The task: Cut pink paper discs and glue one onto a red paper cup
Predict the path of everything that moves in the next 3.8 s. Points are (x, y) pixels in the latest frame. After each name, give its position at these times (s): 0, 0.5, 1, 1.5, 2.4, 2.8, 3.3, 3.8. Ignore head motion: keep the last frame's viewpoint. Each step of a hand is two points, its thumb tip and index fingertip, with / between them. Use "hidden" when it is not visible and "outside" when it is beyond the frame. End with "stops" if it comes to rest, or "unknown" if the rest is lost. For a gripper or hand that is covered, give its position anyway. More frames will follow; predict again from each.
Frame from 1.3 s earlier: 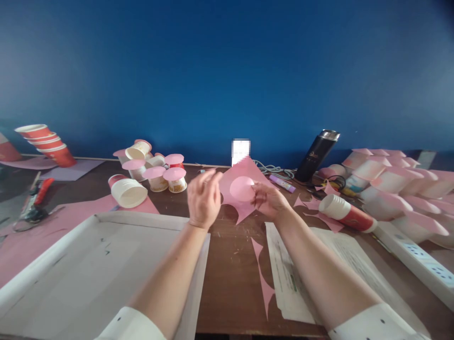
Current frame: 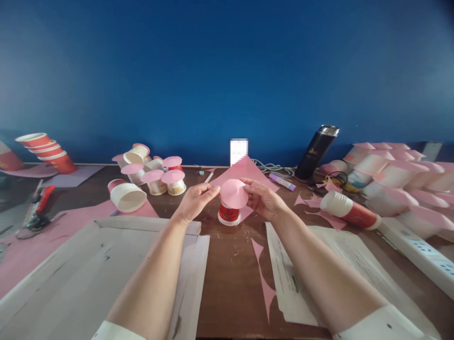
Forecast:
left hand: (219, 187)/(216, 197) (219, 189)/(215, 198) (222, 194)/(218, 198) (223, 195)/(214, 199) stops
right hand: (245, 186)/(241, 178) (243, 187)/(240, 181) (242, 192)/(239, 187) (241, 192)/(240, 192) (238, 193)/(245, 201) stops

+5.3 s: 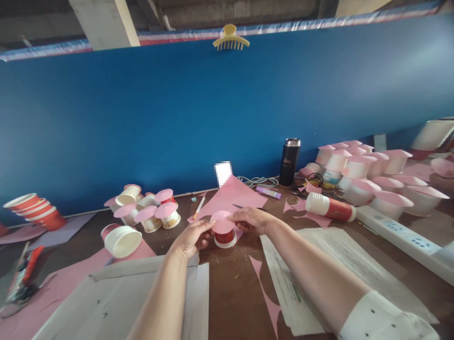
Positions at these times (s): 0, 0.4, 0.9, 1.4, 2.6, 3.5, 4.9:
red paper cup: (225, 237) (225, 237) (225, 237) (225, 237) (225, 237) (225, 237) (208, 225)
pink paper disc: (223, 222) (223, 222) (221, 222) (223, 224) (224, 222) (224, 221) (205, 213)
left hand: (216, 221)/(213, 226) (217, 221)/(214, 225) (209, 211)/(208, 214) (217, 218)/(218, 220) (219, 221)/(220, 214) (220, 221)/(222, 207) (214, 228)/(190, 206)
right hand: (228, 217)/(235, 222) (228, 216)/(235, 221) (225, 211)/(219, 208) (225, 214)/(222, 217) (221, 226)/(220, 213) unknown

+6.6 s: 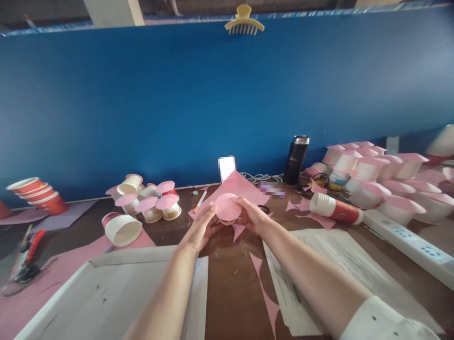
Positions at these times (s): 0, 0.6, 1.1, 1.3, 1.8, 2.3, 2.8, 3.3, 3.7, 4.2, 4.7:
pink paper disc: (228, 207) (221, 204) (220, 205) (220, 207) (220, 206) (222, 208) (224, 211) (225, 215) (227, 220) stops
right hand: (234, 198)/(229, 200) (227, 207)/(221, 201) (225, 211)/(221, 201) (225, 213)/(220, 202) (227, 208)/(221, 201) (229, 206)/(223, 201) (230, 204)/(225, 202) unknown

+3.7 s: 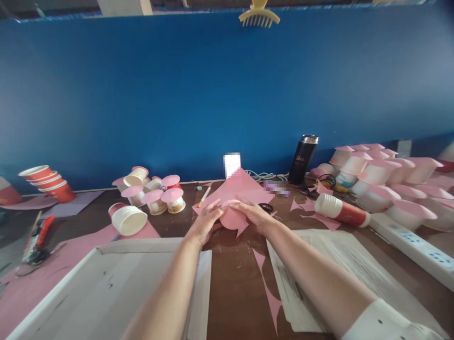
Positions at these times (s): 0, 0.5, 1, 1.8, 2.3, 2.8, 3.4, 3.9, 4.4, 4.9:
pink paper disc: (232, 215) (232, 217) (231, 217) (228, 213) (230, 217) (227, 213) (224, 207) (226, 203) stops
left hand: (225, 206)/(222, 198) (225, 205)/(222, 198) (225, 206)/(223, 199) (221, 204)/(224, 201) (225, 205)/(225, 199) (220, 203)/(223, 201) (217, 200)/(221, 200) (220, 203)/(222, 203) (225, 206)/(227, 199) (225, 207)/(226, 197)
right hand: (231, 203)/(233, 193) (230, 203)/(232, 196) (230, 204)/(232, 198) (233, 200)/(230, 196) (230, 202)/(231, 198) (232, 202)/(227, 201) (232, 203)/(226, 199) (234, 201)/(230, 200) (230, 207)/(225, 198) (231, 204)/(226, 200)

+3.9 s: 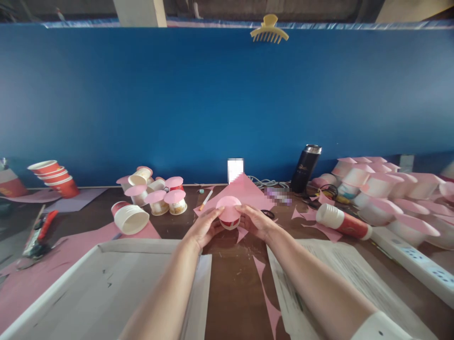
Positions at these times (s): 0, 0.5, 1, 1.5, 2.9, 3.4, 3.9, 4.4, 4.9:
red paper cup: (229, 218) (229, 218) (228, 218) (228, 218) hidden hidden (224, 214) (241, 196) (242, 198)
pink paper disc: (228, 208) (228, 207) (227, 207) (228, 208) (232, 221) (228, 216) (217, 201) (243, 180) (239, 187)
left hand: (222, 207)/(224, 207) (228, 211)/(229, 204) (228, 211)/(228, 202) (229, 213)/(230, 203) (225, 209)/(224, 204) (222, 207)/(224, 205) (211, 198)/(222, 201) (203, 196)/(217, 206) (211, 198)/(220, 204)
right hand: (236, 206)/(232, 204) (233, 211)/(228, 202) (234, 208)/(228, 204) (235, 207)/(230, 204) (233, 209)/(232, 202) (234, 206)/(228, 204) (236, 208)/(233, 196) (249, 196)/(241, 197) (252, 193)/(236, 198)

